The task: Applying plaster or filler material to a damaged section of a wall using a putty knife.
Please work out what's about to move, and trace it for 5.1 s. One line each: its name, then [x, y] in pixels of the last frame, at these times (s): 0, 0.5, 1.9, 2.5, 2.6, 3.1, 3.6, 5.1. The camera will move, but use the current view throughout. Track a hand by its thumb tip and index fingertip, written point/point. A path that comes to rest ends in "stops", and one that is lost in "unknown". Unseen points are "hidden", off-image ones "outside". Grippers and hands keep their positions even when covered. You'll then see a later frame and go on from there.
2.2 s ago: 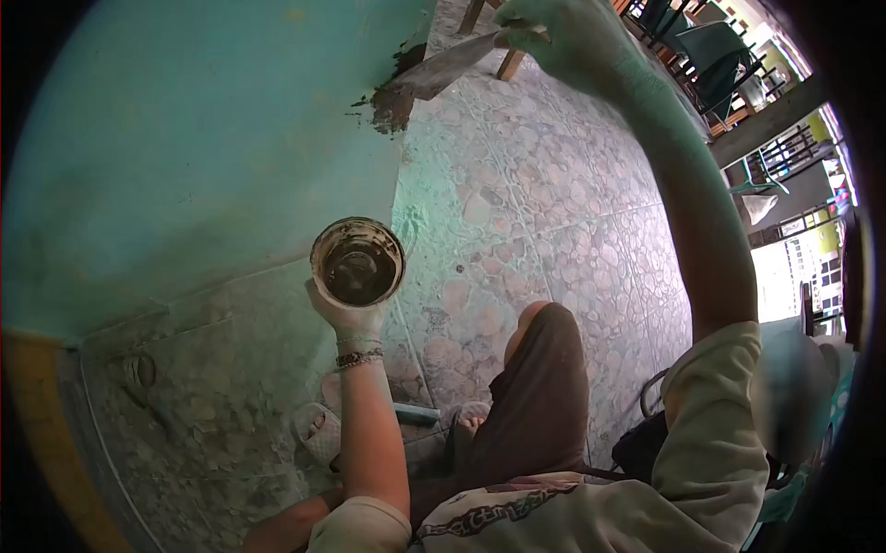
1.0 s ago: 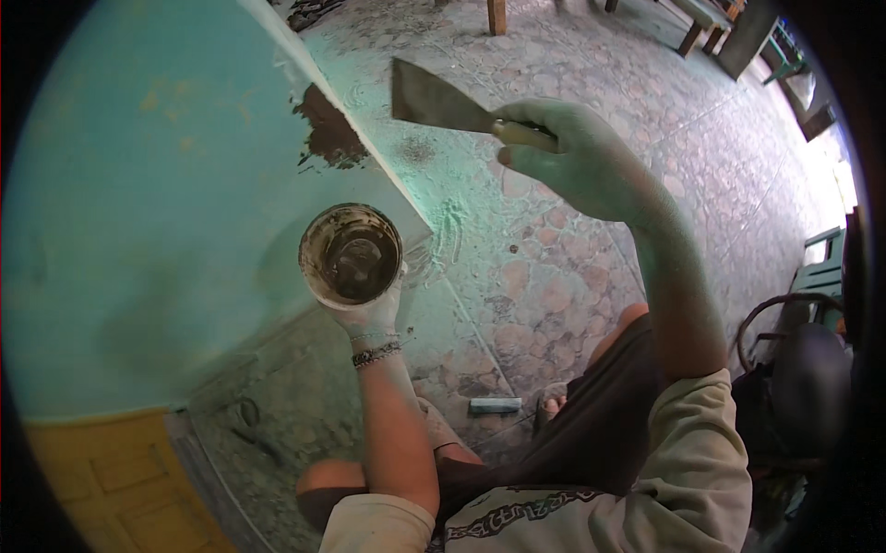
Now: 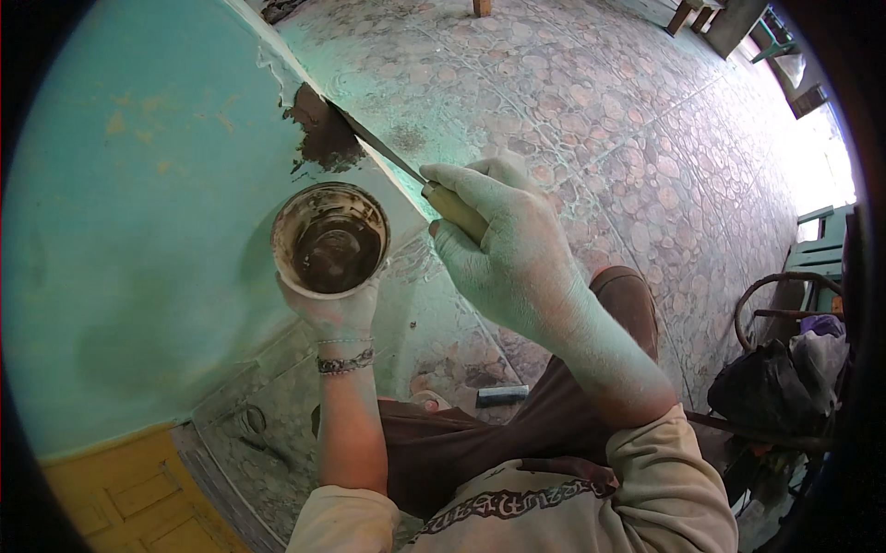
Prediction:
putty knife with wooden handle: [404, 167] [363, 198] [394, 169] [339, 179] [334, 178] [316, 184] [285, 212] [315, 191]
round plastic tub of brown filler: [330, 241] [277, 283] [266, 277] [187, 337] [185, 339] [173, 358] [171, 363] [166, 364]
left hand: [279, 249]/[314, 215] [267, 284]/[257, 254] [214, 297]/[243, 250] [157, 350]/[179, 275] [157, 353]/[177, 277] [150, 369]/[163, 296] [147, 376]/[159, 298] [147, 379]/[156, 299]
right hand: [449, 223]/[440, 175] [363, 288]/[381, 212] [388, 268]/[415, 192] [284, 253]/[333, 215] [276, 249]/[327, 211] [252, 243]/[311, 206] [225, 278]/[278, 235] [243, 267]/[306, 212]

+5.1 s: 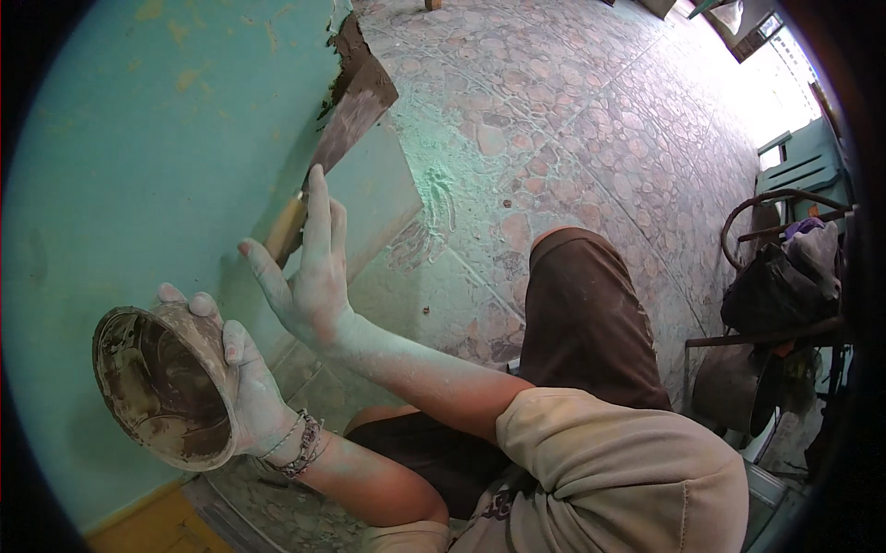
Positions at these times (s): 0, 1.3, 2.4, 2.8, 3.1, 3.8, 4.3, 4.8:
putty knife with wooden handle: [331, 149] [342, 177] [344, 196] [385, 140] [372, 159] [376, 146] [376, 150] [383, 154]
round plastic tub of brown filler: [168, 387] [182, 356] [188, 331] [188, 324] [194, 315] [199, 304] [207, 288] [217, 277]
left hand: [146, 410]/[145, 306] [152, 383]/[161, 282] [157, 362]/[170, 265] [156, 362]/[167, 261] [160, 356]/[172, 254] [164, 338]/[181, 239] [173, 315]/[192, 223] [175, 306]/[202, 217]
right hand: [250, 252]/[325, 172] [276, 284]/[335, 205] [303, 281]/[347, 213] [356, 238]/[388, 157] [351, 255]/[377, 178] [352, 236]/[381, 168] [372, 230]/[388, 169] [387, 226]/[396, 173]

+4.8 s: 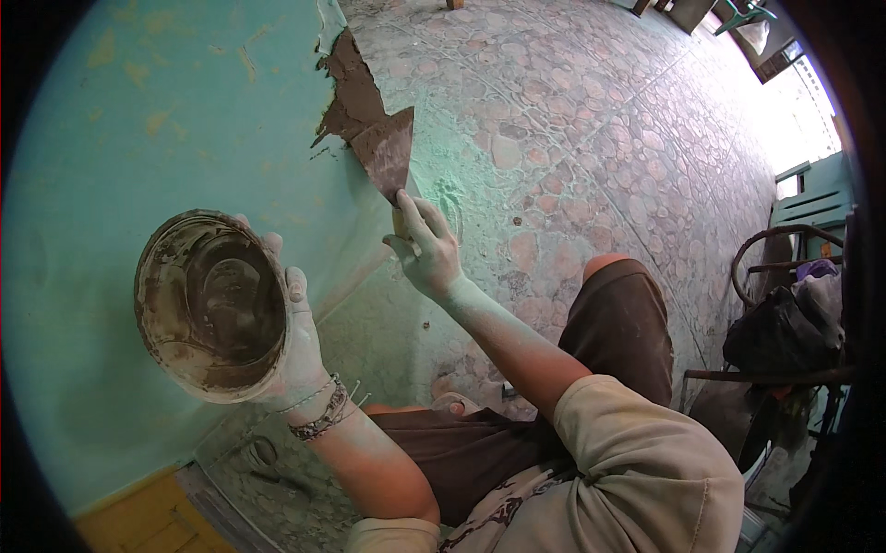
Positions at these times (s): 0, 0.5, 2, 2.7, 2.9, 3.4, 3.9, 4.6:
putty knife with wooden handle: [389, 169] [387, 168] [400, 166] [390, 117] [424, 127] [412, 170] [426, 191] [403, 183]
round plastic tub of brown filler: [210, 306] [213, 304] [226, 285] [244, 279] [258, 269] [252, 277] [245, 282] [244, 284]
left hand: [169, 337]/[195, 241] [174, 330]/[200, 236] [182, 315]/[215, 215] [195, 311]/[231, 215] [207, 297]/[240, 209] [207, 309]/[236, 219] [204, 293]/[232, 227] [227, 286]/[216, 235]
right hand: [389, 243]/[401, 192] [390, 228]/[402, 182] [423, 218]/[425, 183] [429, 230]/[424, 142] [440, 240]/[438, 161] [440, 273]/[430, 194] [459, 294]/[442, 207] [416, 300]/[415, 205]

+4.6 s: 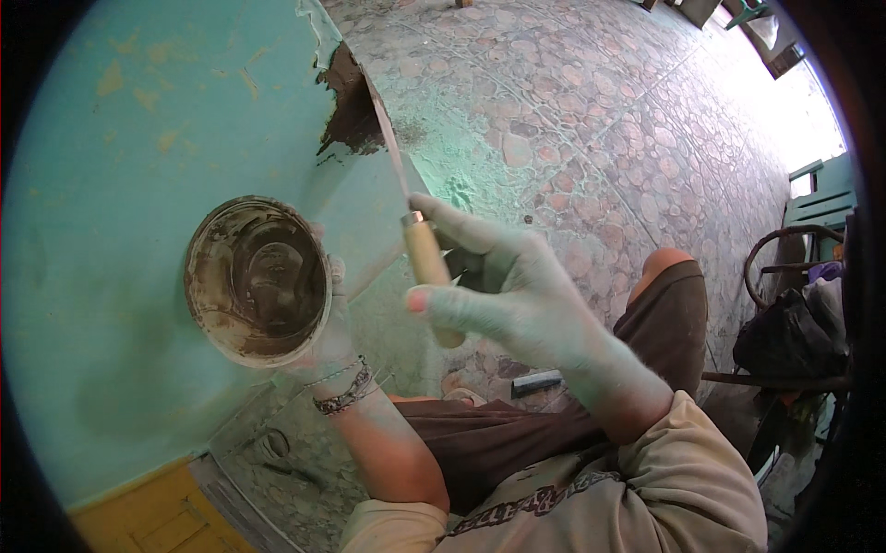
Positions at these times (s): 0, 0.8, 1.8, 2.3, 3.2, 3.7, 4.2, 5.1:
putty knife with wooden handle: [404, 187] [432, 153] [429, 138] [426, 124] [492, 122] [501, 69] [531, 84] [554, 252]
round plastic tub of brown filler: [257, 282] [244, 297] [248, 291] [245, 298] [258, 297] [308, 272] [352, 240] [381, 233]
left hand: [241, 284]/[231, 235] [200, 330]/[229, 240] [204, 320]/[233, 242] [207, 319]/[227, 245] [212, 319]/[229, 252] [282, 283]/[265, 244] [356, 261]/[315, 221] [308, 239]/[335, 204]
right hand: [414, 299]/[418, 207] [474, 228]/[454, 170] [471, 194]/[437, 161] [464, 174]/[439, 136] [543, 178]/[486, 134] [539, 109]/[485, 103] [558, 128]/[508, 131] [618, 248]/[580, 234]

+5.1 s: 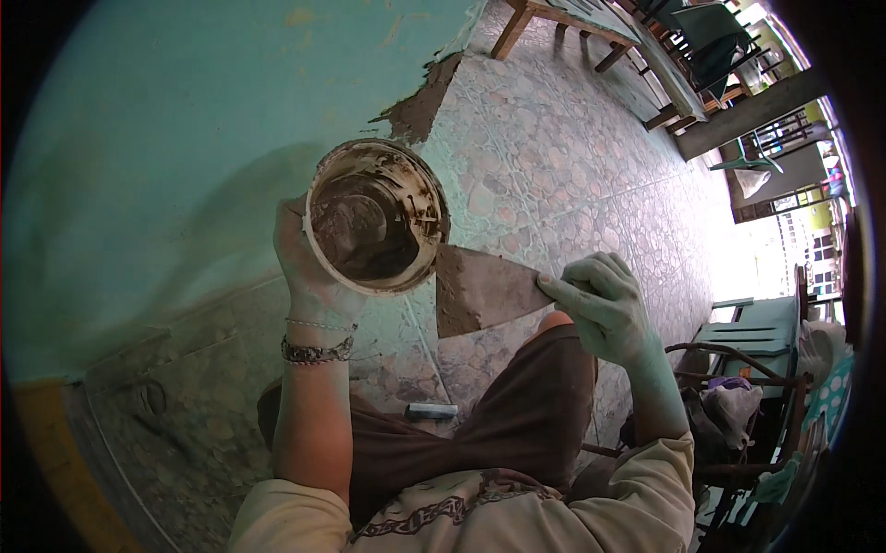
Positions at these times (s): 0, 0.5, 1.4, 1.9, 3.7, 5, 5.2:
putty knife with wooden handle: [515, 290] [506, 259] [497, 280] [507, 348] [474, 334] [428, 290] [439, 282]
round plastic tub of brown filler: [375, 217] [386, 223] [395, 237] [379, 226] [374, 249] [377, 250] [379, 257]
left hand: [305, 192]/[346, 172] [308, 201]/[353, 174] [301, 212]/[336, 190] [303, 204]/[350, 187] [279, 252]/[323, 171] [271, 226]/[304, 212] [287, 228]/[306, 216]
right hand: [566, 304]/[545, 282] [552, 275]/[538, 248] [530, 272]/[541, 311] [537, 337]/[547, 349] [504, 365]/[465, 311] [524, 349]/[472, 297] [535, 320]/[472, 285]

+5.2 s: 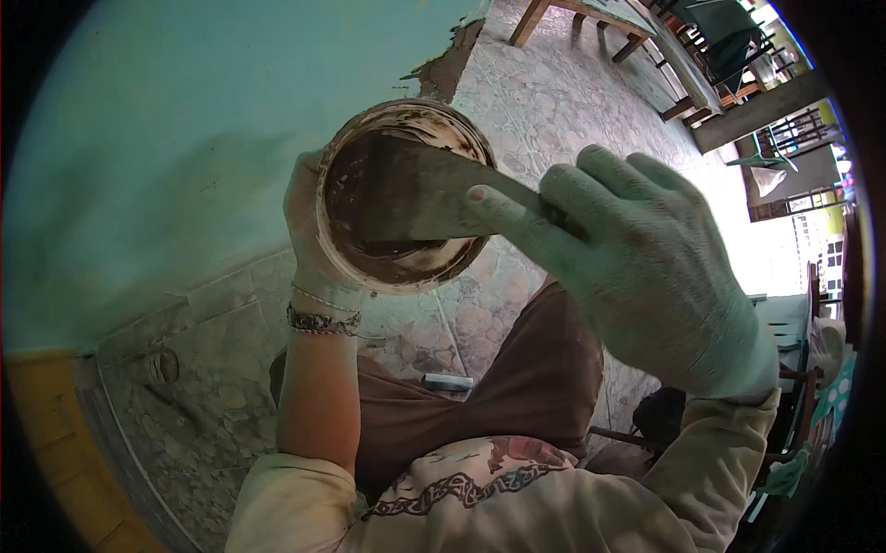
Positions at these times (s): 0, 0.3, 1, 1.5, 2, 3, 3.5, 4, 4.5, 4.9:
putty knife with wooden handle: [464, 198] [458, 198] [461, 180] [441, 181] [437, 185] [449, 176] [472, 170] [462, 184] [449, 216] [455, 181]
round plastic tub of brown filler: [406, 195] [408, 208] [414, 197] [393, 180] [380, 180] [370, 178] [384, 177] [377, 180] [370, 185] [365, 182]
left hand: [322, 166]/[340, 155] [339, 164]/[353, 161] [355, 161]/[364, 155] [283, 150]/[333, 129] [260, 164]/[305, 134] [269, 157]/[315, 126] [273, 156]/[324, 123] [268, 160]/[310, 127] [248, 184]/[288, 144] [241, 182]/[278, 149]
right hand: [552, 239]/[494, 198] [547, 219]/[489, 190] [570, 193]/[511, 172] [559, 230]/[491, 173] [543, 219]/[499, 182] [526, 207]/[499, 180] [550, 205]/[530, 180] [536, 217]/[520, 189] [543, 247]/[521, 212] [541, 231]/[516, 197]

